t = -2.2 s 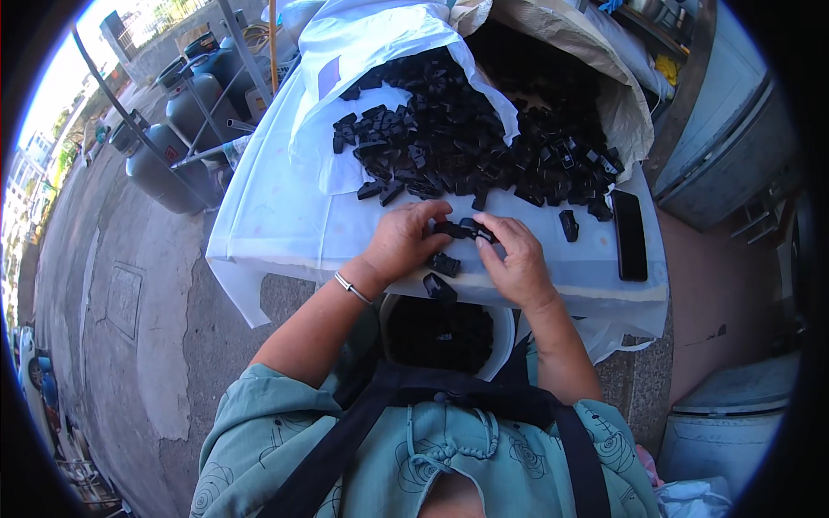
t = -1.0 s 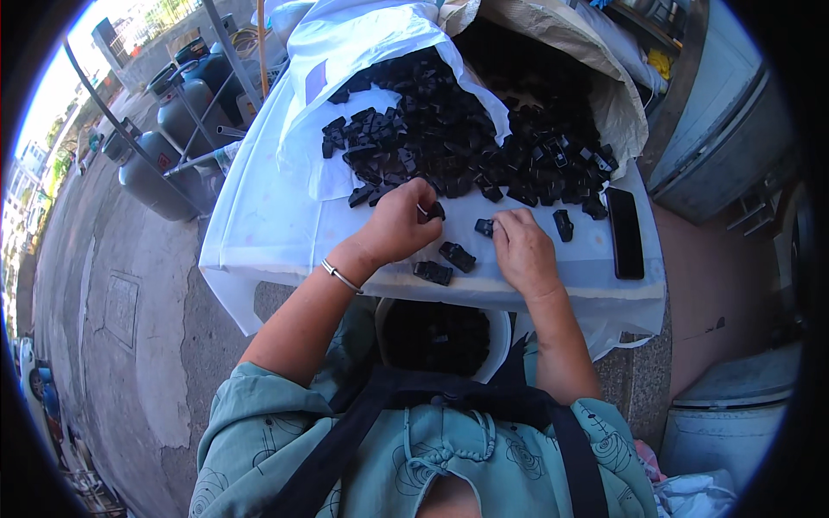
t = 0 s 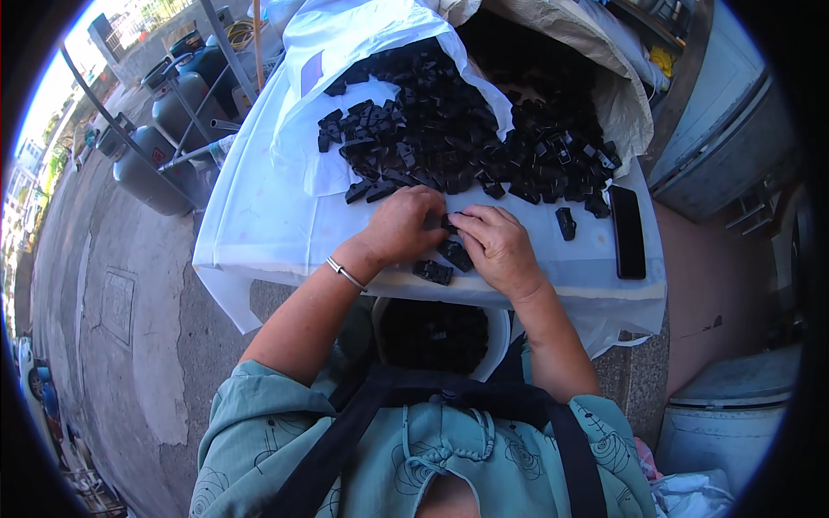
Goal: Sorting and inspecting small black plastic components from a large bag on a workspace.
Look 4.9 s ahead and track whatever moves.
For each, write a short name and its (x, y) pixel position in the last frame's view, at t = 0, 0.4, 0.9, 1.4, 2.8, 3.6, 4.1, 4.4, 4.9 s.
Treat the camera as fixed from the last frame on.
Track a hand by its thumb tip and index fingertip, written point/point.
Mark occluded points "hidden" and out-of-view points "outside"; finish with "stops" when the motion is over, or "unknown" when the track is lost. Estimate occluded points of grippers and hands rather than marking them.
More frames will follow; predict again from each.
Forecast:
black plastic buckle: (442, 223) (451, 244) (440, 282) stops
black plastic buckle: hidden hidden (425, 209) (456, 218) (459, 271) stops
black plastic buckle half: hidden (491, 190) (489, 219) (484, 213) hidden hidden hidden hidden hidden
black plastic buckle: hidden hidden hidden hidden (442, 214) (447, 227) (457, 234) (464, 233) (476, 256)
black plastic buckle half: hidden hidden hidden hidden (500, 214) (456, 227) hidden hidden hidden
black plastic buckle: hidden hidden hidden hidden hidden hidden hidden (459, 187) (454, 209)
left hand: (437, 231)/(438, 212) (414, 209)/(419, 184) (431, 215)/(423, 200) (433, 218)/(439, 195) (434, 224)/(436, 202) (440, 242)/(448, 200) (440, 195)/(454, 179) (447, 199)/(453, 181) (440, 220)/(454, 190)
right hand: (465, 232)/(453, 216) (463, 241)/(454, 222) (489, 229)/(486, 211) (486, 224)/(484, 198) (490, 218)/(499, 218) (464, 237)/(451, 224) (459, 236)/(447, 224) (458, 238)/(448, 228) (510, 199)/(522, 182)

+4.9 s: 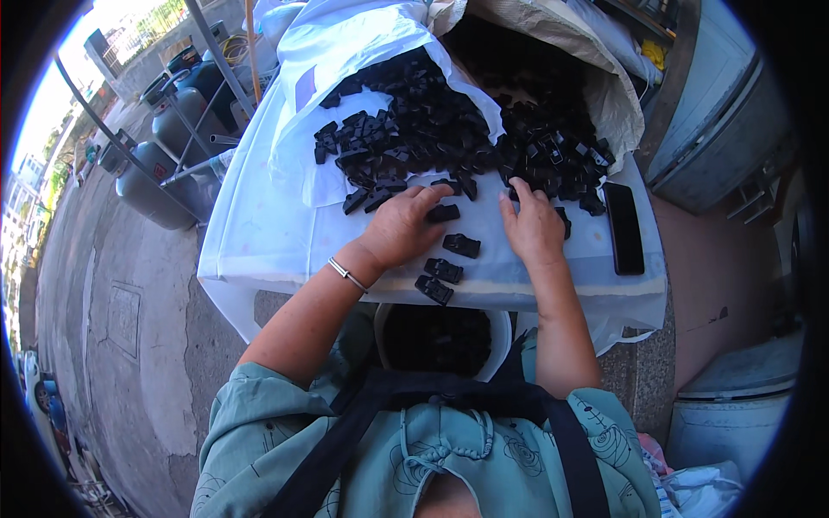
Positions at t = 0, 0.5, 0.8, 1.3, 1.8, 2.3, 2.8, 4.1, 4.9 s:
black plastic buckle: (443, 214) (451, 241) (453, 235) (449, 231) (460, 264) stops
black plastic buckle half: (514, 194) (518, 227) (524, 220) hidden hidden hidden hidden hidden hidden
black plastic buckle: (446, 186) (446, 186) (446, 186) (446, 186) (444, 188) (457, 233) (452, 229) hidden (439, 286)
black plastic buckle half: (563, 223) (563, 223) (563, 223) (563, 223) (563, 223) (520, 230) (472, 230) hidden hidden
black plastic buckle: hidden hidden hidden hidden hidden hidden hidden (468, 184) (441, 219)
left hand: (435, 226)/(447, 195) (440, 247)/(452, 227) (442, 244)/(452, 223) (440, 246)/(447, 200) (434, 199)/(439, 174) (447, 242)/(458, 222) (448, 243)/(457, 204) (461, 194)/(460, 166) (436, 230)/(436, 207)
right hand: (504, 201)/(515, 183) (508, 235)/(516, 228) (521, 224)/(530, 213) (466, 242)/(454, 226) (493, 236)/(494, 215) (533, 227)/(528, 204) (478, 241)/(467, 216) (446, 263)/(445, 224) (500, 235)/(491, 205)

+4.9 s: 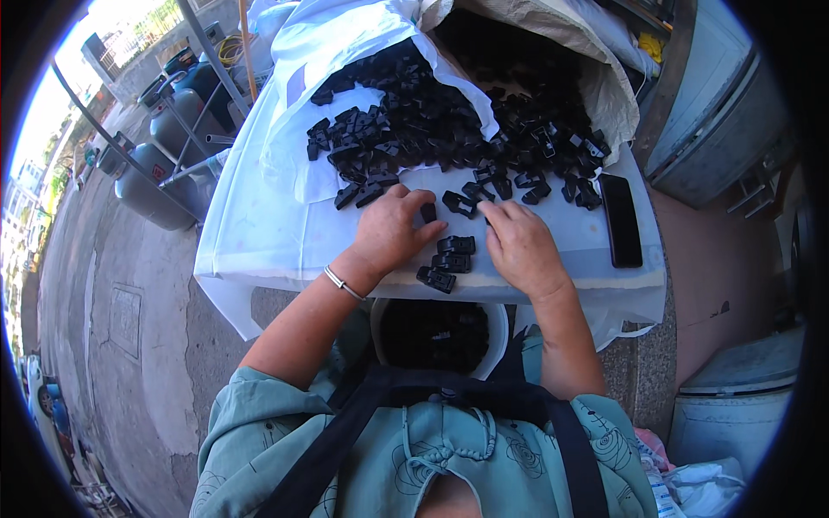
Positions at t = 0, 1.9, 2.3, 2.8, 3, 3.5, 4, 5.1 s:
black plastic buckle: (429, 212) (444, 261) (444, 261) (444, 261) (444, 261) (444, 261) hidden hidden
black plastic buckle: hidden (412, 227) (423, 227) (420, 230) (430, 233) (427, 271) stops
black plastic buckle half: hidden (454, 226) (474, 222) (437, 230) hidden hidden hidden hidden
black plastic buckle: hidden hidden hidden hidden (381, 181) (403, 199) (431, 222) (435, 247)
black plastic buckle half: hidden (477, 194) (477, 194) (477, 194) (477, 194) (472, 197) (456, 217) hidden
left hand: (429, 225)/(428, 202) (408, 234)/(409, 212) (416, 238)/(421, 206) (423, 241)/(426, 198) (418, 236)/(423, 202) (400, 200)/(397, 184) (425, 230)/(433, 191) (418, 218)/(421, 200)
right hand: (492, 228)/(483, 199) (458, 223)/(456, 212) (499, 207)/(506, 212) (445, 240)/(433, 222) (447, 243)/(436, 224) (477, 209)/(477, 186) (465, 228)/(456, 202) (481, 223)/(470, 201)

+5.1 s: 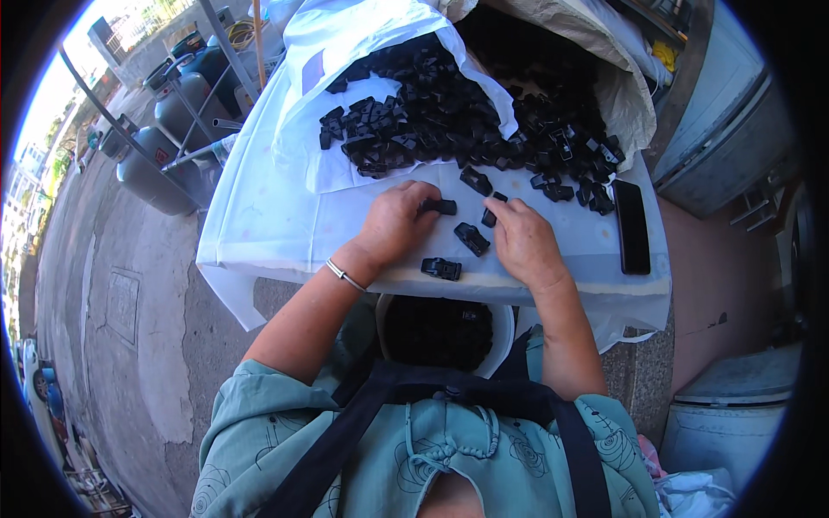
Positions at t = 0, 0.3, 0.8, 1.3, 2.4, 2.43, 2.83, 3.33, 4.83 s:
black plastic buckle: (440, 206) (449, 219) (443, 225) (448, 217) (452, 254) stops
black plastic buckle: hidden hidden hidden hidden (431, 197) (433, 197) (445, 207) (451, 223) (455, 238)
black plastic buckle half: (475, 180) (475, 180) (475, 180) (475, 180) (472, 189) (471, 191) (473, 189) (481, 207) hidden
left hand: (432, 213)/(435, 195) (440, 228)/(446, 192) (444, 237)/(449, 195) (447, 237)/(451, 196) (427, 209)/(426, 189) (431, 204)/(431, 183) (445, 211)/(447, 192) (442, 233)/(450, 199) (427, 218)/(432, 195)
right hand: (494, 222)/(485, 199) (502, 215)/(499, 191) (467, 231)/(457, 212) (475, 221)/(470, 207) (493, 214)/(474, 201) (494, 214)/(474, 202) (490, 206)/(471, 184) (484, 218)/(479, 193) (507, 217)/(508, 196)

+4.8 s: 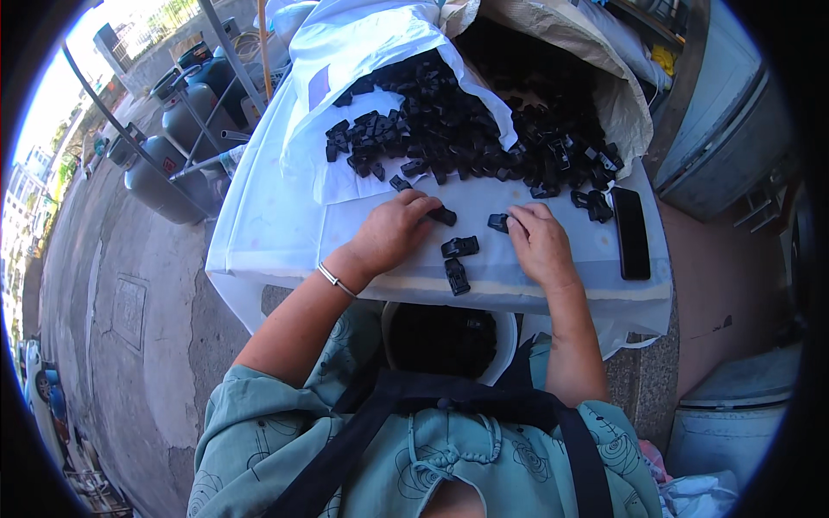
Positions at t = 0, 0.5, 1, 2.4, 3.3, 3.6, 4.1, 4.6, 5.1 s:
black plastic buckle: (442, 215) (447, 224) (446, 228) (474, 254) hidden hidden hidden hidden hidden
black plastic buckle: (400, 184) (400, 184) (400, 184) (452, 241) (436, 243) (457, 262) stops
black plastic buckle: hidden hidden hidden hidden (405, 187) (403, 184) (450, 236) (438, 235) (458, 256)
black plastic buckle half: hidden hidden hidden hidden hidden (484, 212) (481, 244) hidden hidden
left hand: (431, 229)/(435, 207) (444, 238)/(446, 193) (428, 234)/(434, 199) (450, 249)/(462, 230) (441, 256)/(450, 220) (409, 198)/(404, 175) (441, 246)/(452, 221) (440, 249)/(450, 207) (432, 198)/(424, 180)
right hand: (508, 227)/(509, 207) (463, 232)/(451, 214) (455, 246)/(451, 223) (539, 209)/(545, 182) (464, 256)/(454, 239) (469, 246)/(468, 228) (491, 245)/(487, 227) (460, 251)/(451, 230) (509, 226)/(515, 205)

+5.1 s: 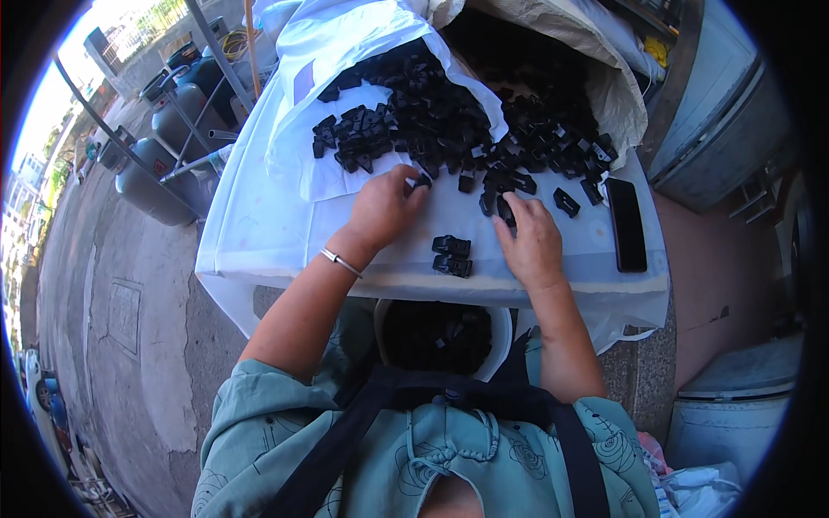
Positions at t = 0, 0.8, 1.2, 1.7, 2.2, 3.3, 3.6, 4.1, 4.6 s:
black plastic buckle: (418, 183) (437, 218) (438, 226) (456, 242) stops
black plastic buckle half: (505, 210) (454, 222) hidden hidden hidden hidden hidden hidden hidden
black plastic buckle: hidden hidden hidden (438, 187) (451, 211) (451, 218) (464, 237) stops
black plastic buckle half: hidden hidden (484, 195) (486, 215) (479, 209) hidden hidden hidden hidden
black plastic buckle half: hidden hidden hidden hidden (393, 157) (400, 157) (446, 202) (443, 207) (440, 216)
black plastic buckle half: hidden hidden hidden hidden hidden (499, 182) (499, 182) (495, 193) (472, 228)
left hand: (421, 191)/(413, 173) (439, 234)/(449, 191) (423, 205)/(434, 179) (427, 212)/(424, 201) (447, 220)/(451, 202) (403, 169)/(403, 149) (439, 200)/(442, 190) (451, 213)/(441, 199) (434, 228)/(443, 194)
right hand: (501, 217)/(506, 196) (464, 225)/(457, 206) (455, 238)/(450, 219) (496, 216)/(494, 205) (489, 219)/(490, 193) (466, 239)/(455, 224) (504, 198)/(500, 177) (505, 204)/(496, 184) (485, 236)/(476, 208)

